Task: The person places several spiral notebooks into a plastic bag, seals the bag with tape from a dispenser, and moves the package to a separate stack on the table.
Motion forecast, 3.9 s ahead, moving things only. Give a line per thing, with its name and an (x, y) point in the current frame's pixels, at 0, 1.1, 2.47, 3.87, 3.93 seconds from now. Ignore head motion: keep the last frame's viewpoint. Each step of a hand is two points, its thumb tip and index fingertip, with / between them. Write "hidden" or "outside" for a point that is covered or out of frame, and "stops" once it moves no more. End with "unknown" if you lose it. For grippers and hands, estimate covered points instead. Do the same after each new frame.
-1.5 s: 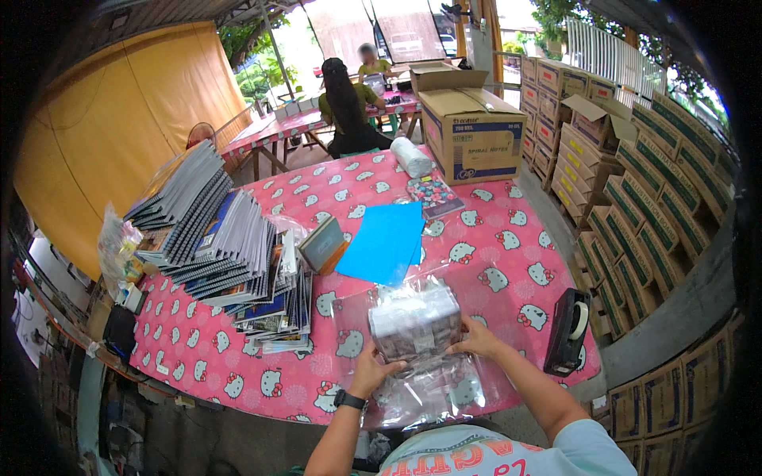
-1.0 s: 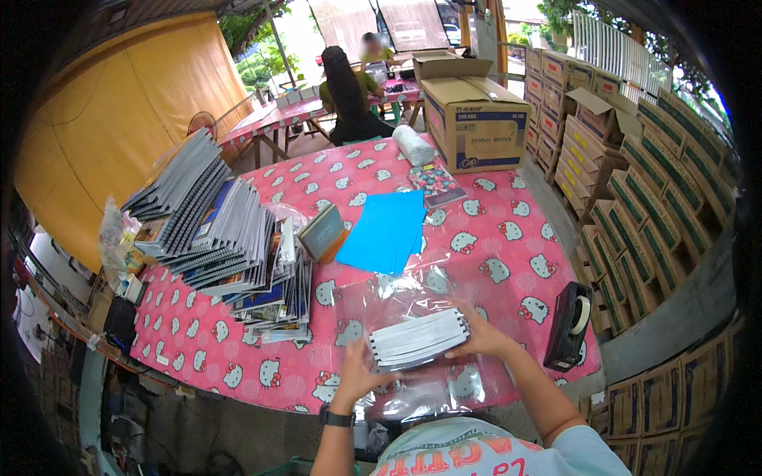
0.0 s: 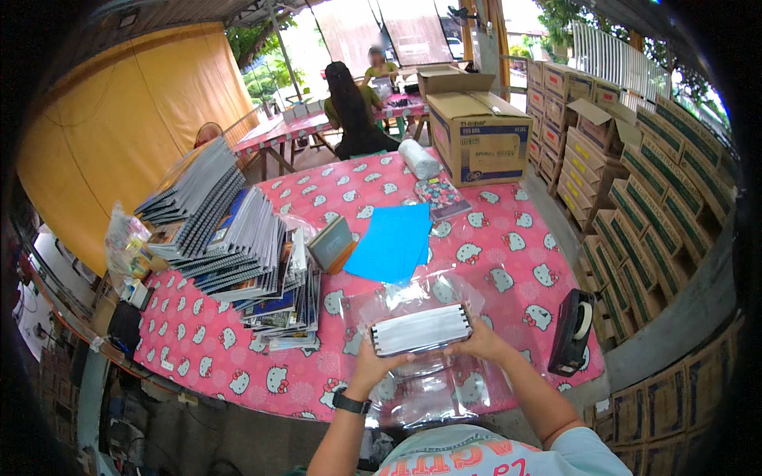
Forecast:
plastic-wrapped bundle of spiral notebooks: (420, 332) (412, 347) (426, 338) (415, 333) (423, 333)
left hand: (413, 359)/(388, 323) (396, 397)/(402, 355) (405, 393)/(423, 342) (397, 314)/(396, 317) (397, 295)/(400, 295)
right hand: (442, 355)/(445, 313) (464, 382)/(428, 355) (543, 367)/(539, 371) (432, 326)/(431, 302) (438, 322)/(438, 303)

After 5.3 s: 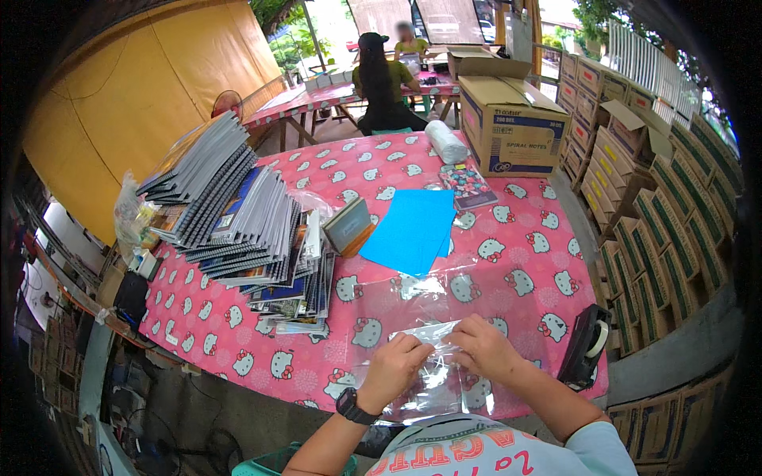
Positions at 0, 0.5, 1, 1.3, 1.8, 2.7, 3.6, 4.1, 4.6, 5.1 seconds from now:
plastic-wrapped bundle of spiral notebooks: (431, 347) (434, 343) (432, 347) (432, 348) (436, 351) (433, 345) (424, 341) (419, 405) (455, 357) (429, 365)
left hand: (425, 359)/(429, 348) (427, 331)/(421, 325) (430, 393)/(429, 391) (426, 385)/(398, 349) (428, 389)/(397, 357) (432, 388)/(396, 360) (393, 338)/(404, 335) (406, 358)/(420, 359) (434, 394)/(421, 346) (423, 333)/(422, 325)
right hand: (453, 353)/(451, 348) (440, 322)/(447, 312) (443, 392)/(448, 387) (441, 380)/(453, 375) (594, 371)/(593, 375) (440, 394)/(449, 372) (447, 371)/(457, 329) (467, 408)/(457, 365) (488, 379)/(485, 330) (437, 324)/(436, 311)

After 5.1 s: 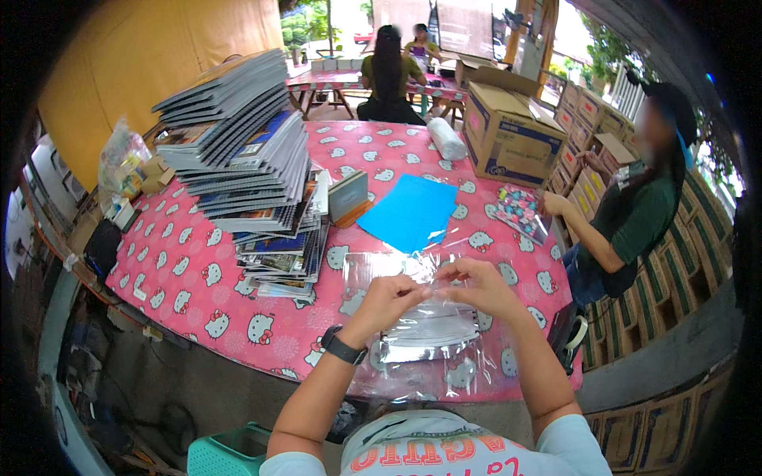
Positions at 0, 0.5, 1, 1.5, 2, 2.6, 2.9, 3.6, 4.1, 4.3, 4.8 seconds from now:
plastic-wrapped bundle of spiral notebooks: (429, 332) (433, 335) (428, 332) (421, 323) (414, 326) (415, 335) (414, 336) (417, 335) (417, 333) (435, 337) (467, 238)
left hand: (426, 299)/(423, 293) (424, 287)/(430, 266) (425, 334)/(424, 320) (421, 317)/(419, 295) (414, 330)/(410, 326) (402, 369)/(372, 340) (397, 370)/(368, 344) (404, 368)/(376, 341) (397, 354)/(375, 339) (419, 357)/(409, 335) (424, 300)/(422, 281)
right hand: (442, 290)/(441, 278) (458, 324)/(450, 302) (450, 342)/(451, 330) (441, 321)/(448, 311) (429, 332)/(435, 327) (459, 348)/(463, 342) (577, 362)/(576, 363) (471, 383)/(473, 386) (443, 322)/(460, 308) (474, 321)/(462, 324) (506, 246)/(491, 244)

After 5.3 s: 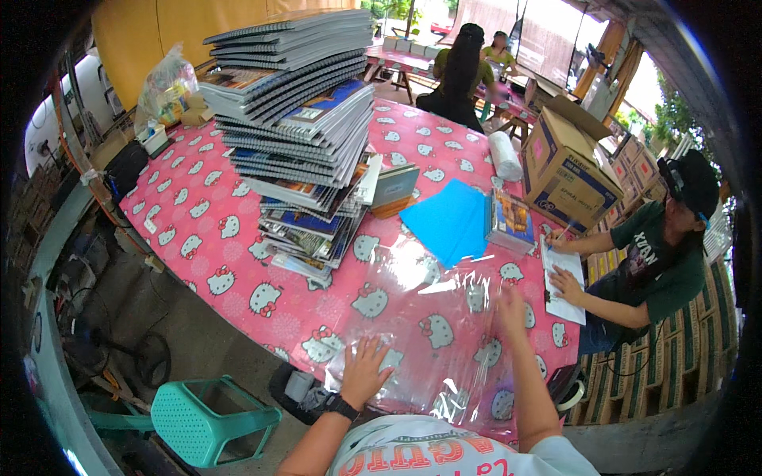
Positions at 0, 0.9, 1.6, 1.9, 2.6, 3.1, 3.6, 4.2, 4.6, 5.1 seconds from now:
bundle of spiral notebooks: (289, 39) (285, 41) (316, 37) (522, 155) (442, 349) (432, 341) (442, 334) (442, 333) (434, 332) (451, 336)
clear plastic wrapping sheet: (423, 345) (426, 332) (426, 332) (426, 332) (426, 332) (453, 347) (447, 344) (439, 342) (434, 345) (442, 341)
left hand: (393, 370)/(388, 346) (257, 134)/(244, 74) (282, 98)/(212, 52) (451, 232)/(414, 91) (424, 373)/(416, 328) (427, 333)/(416, 332) (437, 324)/(416, 322) (464, 307)/(461, 278) (395, 316)/(395, 314) (435, 322)/(417, 311)
right hand: (496, 295)/(503, 283) (334, 67)/(293, 26) (392, 48)/outside unknown

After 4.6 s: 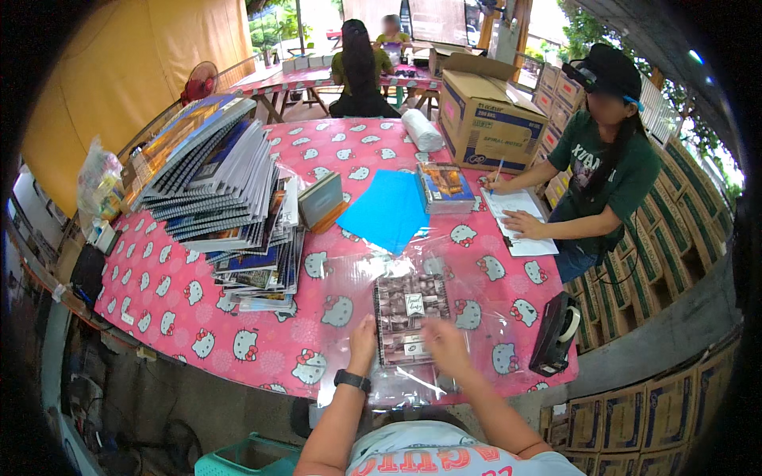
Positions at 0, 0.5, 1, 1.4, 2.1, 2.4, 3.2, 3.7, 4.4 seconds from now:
bundle of spiral notebooks: (413, 318) (431, 315) stops
clear plastic wrapping sheet: (405, 327) (417, 321) (410, 323) (411, 321) (410, 324) (417, 321) (417, 318) (419, 319) (441, 324)
left hand: (372, 316)/(373, 315) (409, 308)/(392, 305) (398, 322)/(396, 313) (368, 309)/(363, 304) (436, 320)/(420, 318) (359, 323)/(350, 310) (409, 323)/(408, 302) (421, 327)/(422, 301) (432, 329)/(433, 301)
right hand: (418, 340)/(423, 320) (447, 323)/(460, 302) (442, 327)/(457, 299) (441, 325)/(456, 299) (429, 309)/(433, 314) (438, 312)/(440, 314) (445, 326)/(438, 315) (429, 345)/(430, 293) (577, 361)/(587, 359)

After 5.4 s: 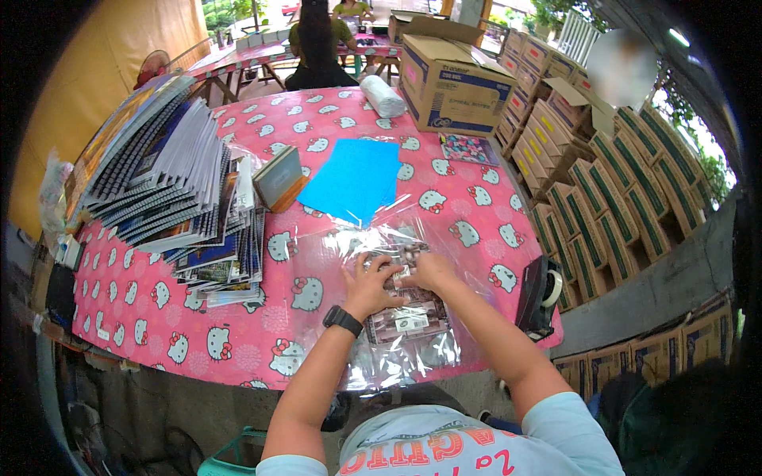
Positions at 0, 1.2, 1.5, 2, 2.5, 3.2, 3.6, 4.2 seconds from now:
bundle of spiral notebooks: (402, 295) (400, 279) (395, 274) (389, 279) (401, 277) (393, 286) (391, 284) (382, 278)
clear plastic wrapping sheet: (402, 301) (399, 274) (394, 272) (388, 275) (400, 273) (393, 286) (391, 284) (382, 282)
left hand: (404, 306)/(399, 269) (374, 284)/(362, 267) (355, 274)/(344, 261) (382, 306)/(317, 260) (361, 303)/(358, 286) (361, 333)/(344, 305) (370, 334)/(344, 295) (382, 341)/(380, 282)
right hand: (402, 285)/(422, 270) (432, 269)/(424, 250) (430, 257)/(421, 242) (422, 301)/(431, 251) (444, 263)/(440, 240) (434, 313)/(425, 278) (445, 314)/(430, 286) (429, 321)/(393, 291)

